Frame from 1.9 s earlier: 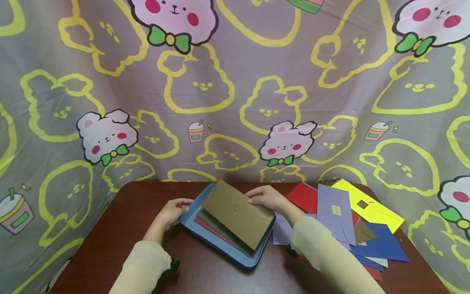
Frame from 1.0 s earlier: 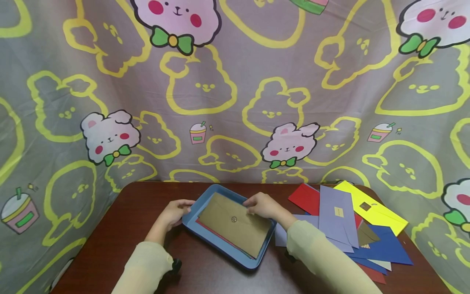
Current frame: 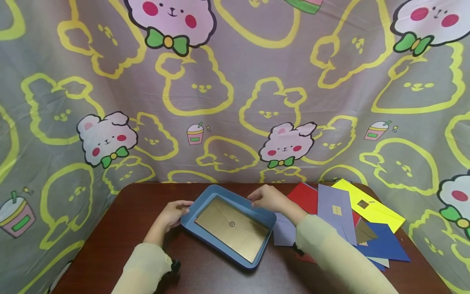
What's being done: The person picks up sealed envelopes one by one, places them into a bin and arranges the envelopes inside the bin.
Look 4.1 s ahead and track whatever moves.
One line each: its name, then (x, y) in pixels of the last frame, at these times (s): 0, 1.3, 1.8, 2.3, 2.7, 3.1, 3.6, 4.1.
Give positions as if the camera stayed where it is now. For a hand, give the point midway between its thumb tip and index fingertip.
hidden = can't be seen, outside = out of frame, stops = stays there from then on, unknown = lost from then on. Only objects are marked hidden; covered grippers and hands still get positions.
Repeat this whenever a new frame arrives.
right hand: (250, 203) (307, 191) (331, 197) (340, 215) (340, 217) (340, 217) (342, 216) (349, 209)

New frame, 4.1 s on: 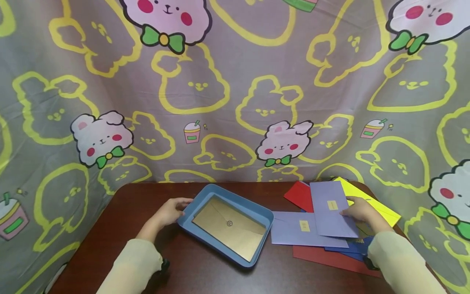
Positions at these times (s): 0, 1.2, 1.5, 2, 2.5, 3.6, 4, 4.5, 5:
lavender envelope with gold sticker: (332, 210) (329, 205) (322, 203) (305, 206) (290, 209) (248, 209) (242, 213) (234, 220) (233, 222)
right hand: (345, 207) (344, 196) (336, 193) (317, 194) (300, 196) (258, 194) (251, 198) (242, 204) (242, 206)

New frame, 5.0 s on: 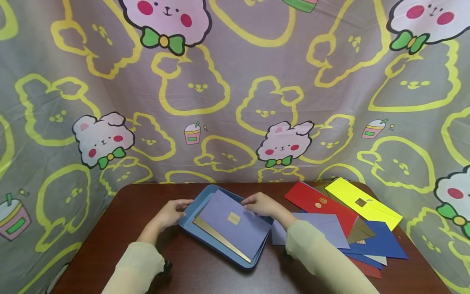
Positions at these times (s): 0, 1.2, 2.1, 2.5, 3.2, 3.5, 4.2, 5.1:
lavender envelope with gold sticker: (320, 226) (320, 226) (320, 226) (320, 226) (308, 229) (309, 230) (310, 230) (313, 223)
right hand: (243, 207) (255, 199) (287, 199) (304, 210) (315, 223) (314, 225) (318, 223) (328, 215)

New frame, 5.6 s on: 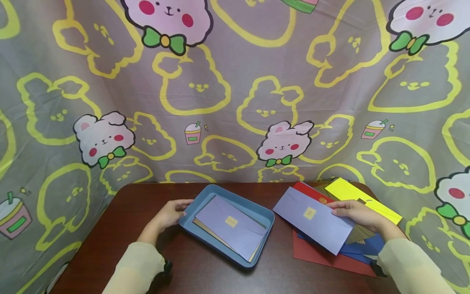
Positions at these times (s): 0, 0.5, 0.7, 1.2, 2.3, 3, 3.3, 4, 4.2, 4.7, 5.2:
lavender envelope with gold sticker: (313, 219) (311, 210) (307, 207) (293, 205) (254, 204) (239, 209) (236, 214) (232, 220) (233, 221) (232, 227) (232, 227)
right hand: (329, 210) (328, 203) (325, 201) (312, 197) (270, 195) (255, 200) (252, 204) (249, 211) (250, 210) (253, 211) (259, 206)

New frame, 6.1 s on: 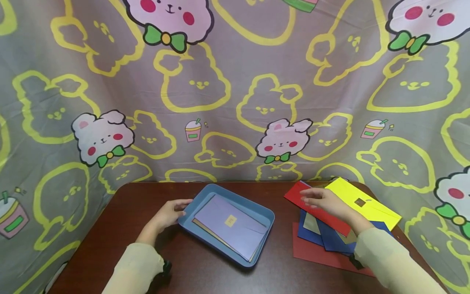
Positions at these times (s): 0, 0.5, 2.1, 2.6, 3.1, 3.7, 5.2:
red envelope with gold seals: (320, 212) (320, 212) hidden hidden (321, 209) (319, 208) (289, 202)
right hand: (302, 198) (320, 201) unknown

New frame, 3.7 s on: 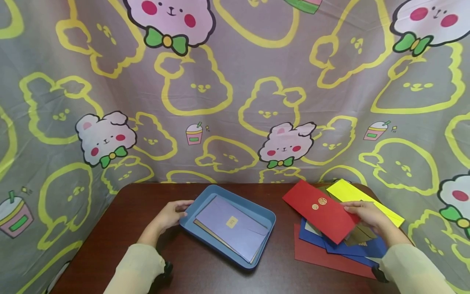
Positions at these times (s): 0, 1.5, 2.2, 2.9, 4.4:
red envelope with gold seals: (321, 210) (290, 204) (271, 203) (245, 208) (236, 221)
right hand: (343, 207) (313, 198) (292, 197) (266, 201) (258, 209)

